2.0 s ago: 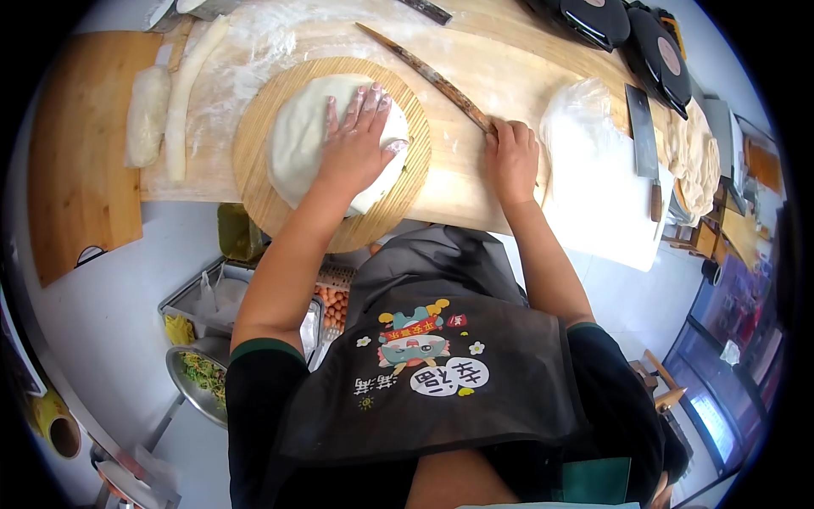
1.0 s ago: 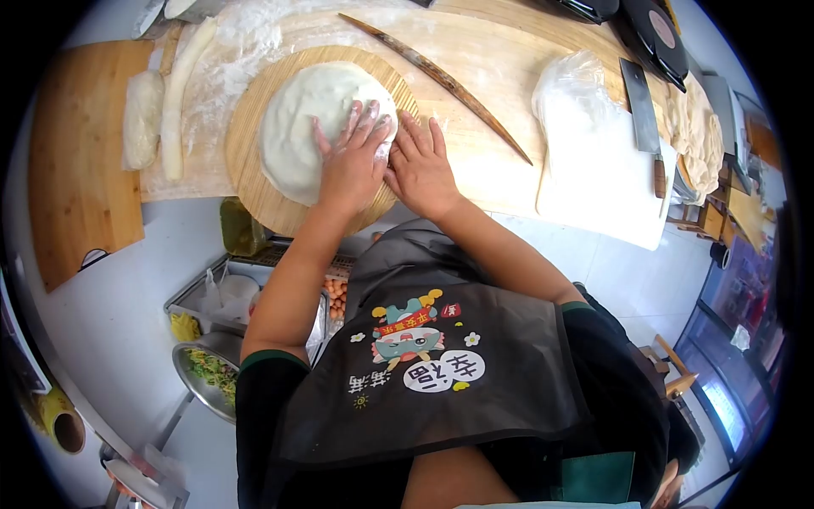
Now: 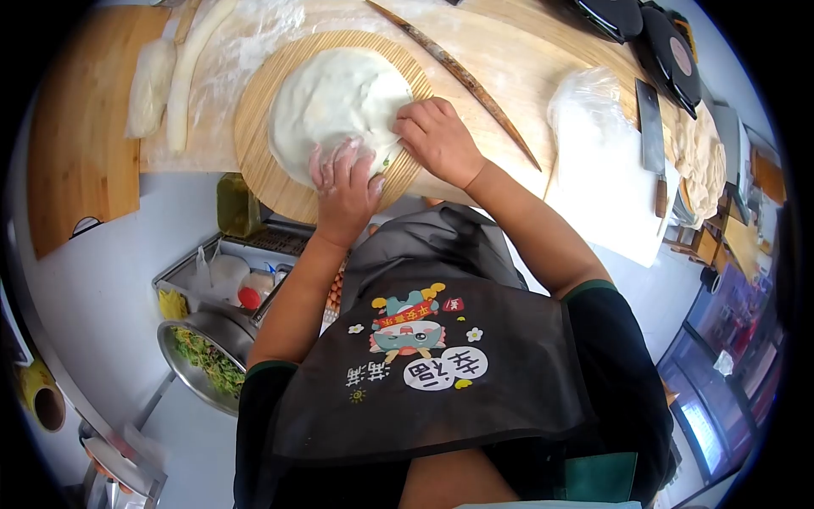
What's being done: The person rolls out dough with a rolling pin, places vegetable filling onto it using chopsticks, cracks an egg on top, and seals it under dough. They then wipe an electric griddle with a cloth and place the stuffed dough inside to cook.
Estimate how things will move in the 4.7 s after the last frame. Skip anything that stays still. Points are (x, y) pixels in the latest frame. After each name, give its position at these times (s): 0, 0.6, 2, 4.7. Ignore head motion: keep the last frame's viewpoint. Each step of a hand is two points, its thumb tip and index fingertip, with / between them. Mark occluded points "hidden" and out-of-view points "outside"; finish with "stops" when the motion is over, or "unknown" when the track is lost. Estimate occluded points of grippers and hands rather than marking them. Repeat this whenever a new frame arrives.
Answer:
left hand: (379, 178)/(372, 151) (376, 180)/(371, 162) (302, 180)/(262, 159) (302, 73)/(292, 53)
right hand: (409, 141)/(399, 127) (417, 150)/(396, 138) (403, 117)/(394, 79) unknown

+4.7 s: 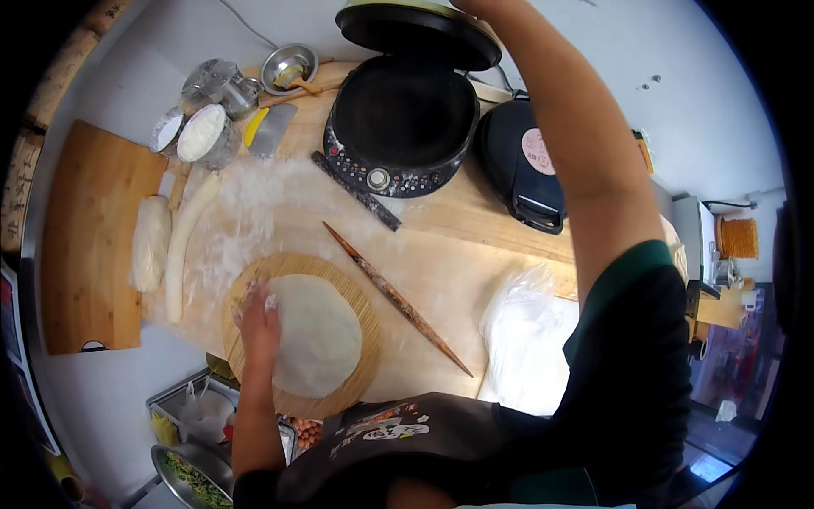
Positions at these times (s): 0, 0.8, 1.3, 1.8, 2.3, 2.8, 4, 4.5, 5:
electric griddle lid, green outside and black inside: (418, 33) (402, 64) (424, 17) (384, 47) (404, 47) stops
yellow cloth: (161, 436) (161, 436) (161, 436) (161, 436) (145, 426) hidden (369, 186) (371, 140) (410, 104)
left hand: (272, 303)/(263, 279) (274, 287)/(257, 262) (248, 322)/(231, 292) (225, 376)/(203, 361) (154, 428)/(149, 425) (136, 398)/(129, 395) (197, 317)/(201, 308) (214, 318)/(207, 301) (213, 315)/(207, 301)
right hand: outside (400, 29)/(407, 21) outside (396, 33)/(398, 17) (318, 332)/(310, 322) (307, 376)/(305, 365) (365, 188)/(376, 209) (370, 160)/(366, 148) (416, 111)/(417, 105)

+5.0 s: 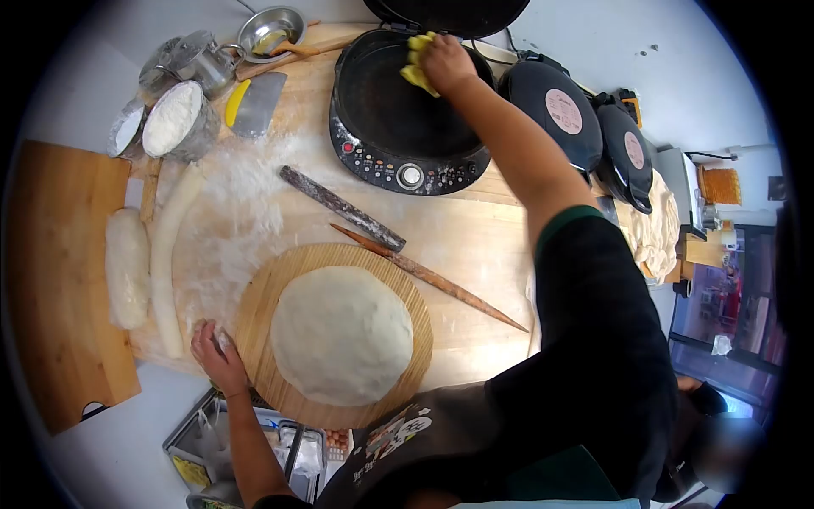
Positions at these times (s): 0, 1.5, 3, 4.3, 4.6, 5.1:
yellow cloth: (421, 64) (460, 114) (510, 175) (387, 133) (369, 57) (385, 134)
right hand: (430, 70)/(430, 64) (465, 112)/(465, 102) (528, 177)/(526, 168) (401, 142)/(390, 131) (387, 57)/(380, 53) (388, 138)/(382, 131)

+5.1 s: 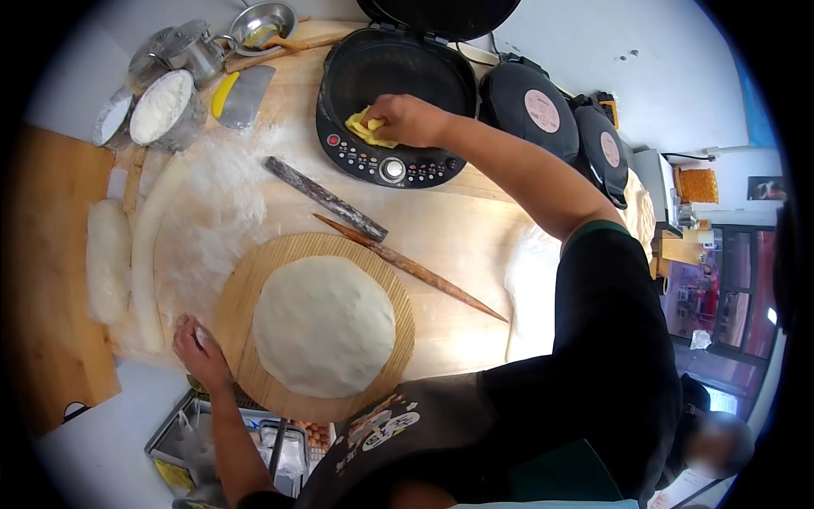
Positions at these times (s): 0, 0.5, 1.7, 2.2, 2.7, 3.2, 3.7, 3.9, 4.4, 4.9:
round stuffed dough: (323, 326) (323, 326) (323, 326) (323, 326) (326, 326) (329, 325) (322, 325) (323, 325) (283, 315) (283, 322)
round bamboo tray: (313, 327) (313, 327) (313, 327) (313, 327) (313, 327) (313, 327) (313, 327) (314, 330) (262, 339) (262, 339)
yellow cloth: (370, 127) (346, 80) (159, 504) (170, 492) stops
left hand: (201, 337)/(192, 320) (203, 338)/(194, 322) (166, 505)/(154, 505) (284, 391)/(249, 370) (295, 330)/(278, 298) (315, 296)/(305, 265) (215, 355)/(190, 348) (272, 396)/(271, 387) (228, 380)/(201, 367) (265, 390)/(234, 370)
right hand: (374, 131)/(368, 124) (352, 87)/(348, 78) (336, 446)/(321, 432) (406, 371)/(396, 338) (353, 309)/(336, 276) (360, 289)/(338, 256) (243, 241)/(230, 210) (289, 249)/(268, 228) (323, 290)/(300, 258) (286, 279)/(266, 250)

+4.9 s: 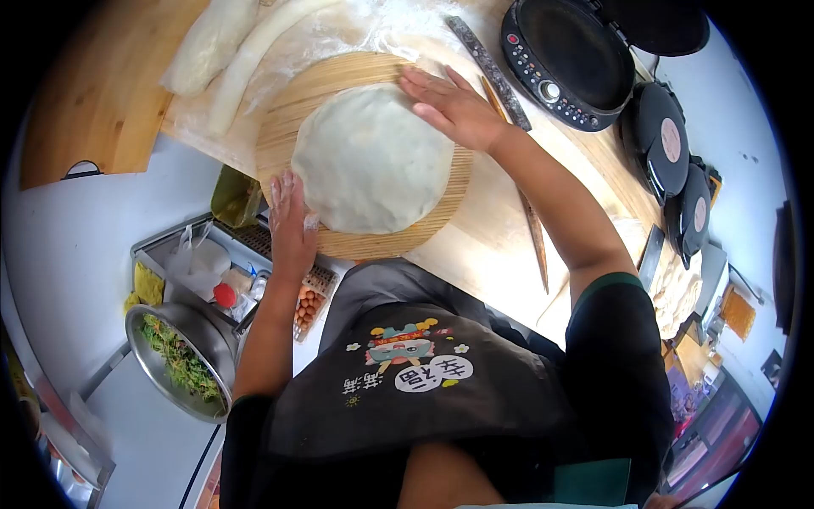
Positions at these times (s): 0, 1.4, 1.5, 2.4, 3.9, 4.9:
round stuffed dough: (373, 159) (374, 143) (374, 142) (376, 134) (385, 136) (383, 133)
left hand: (315, 213)/(297, 176) (323, 217)/(308, 180) (329, 215)/(312, 180) (339, 233)/(334, 195) (360, 222)/(354, 184) (334, 164)/(309, 127)
right hand: (414, 114)/(405, 84) (436, 123)/(435, 88) (436, 145)/(438, 106) (342, 249)/(340, 208) (432, 224)/(439, 190) (442, 167)/(459, 128)

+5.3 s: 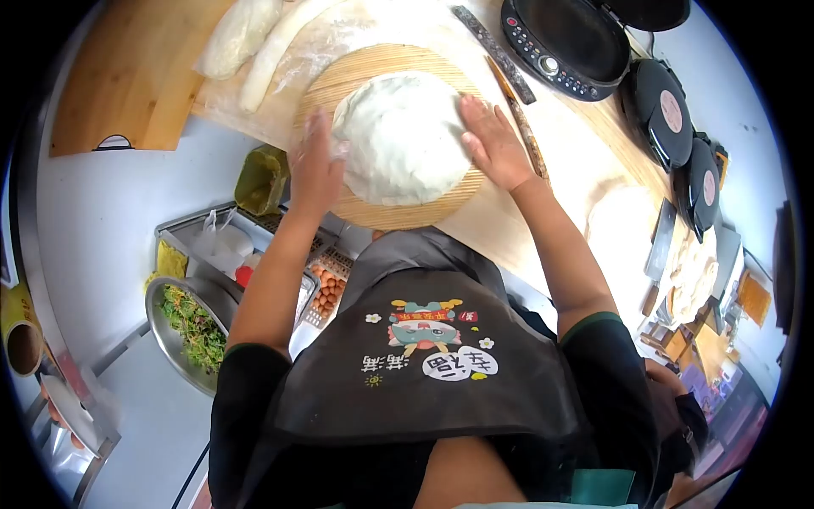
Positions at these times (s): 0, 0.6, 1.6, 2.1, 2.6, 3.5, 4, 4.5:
left hand: (346, 147)/(322, 114) (382, 104)/(378, 75) (453, 62)/(461, 58) (339, 85)/(344, 78) (376, 73)/(377, 66) (364, 80)/(364, 82) (352, 94)/(353, 95) (338, 134)/(343, 140)
right hand: (466, 134)/(465, 102) (509, 145)/(505, 116) (457, 176)/(478, 148) (483, 139)/(490, 136) (473, 107)/(476, 102) (471, 125)/(466, 137) (458, 157)/(455, 171) (441, 175)/(440, 191)

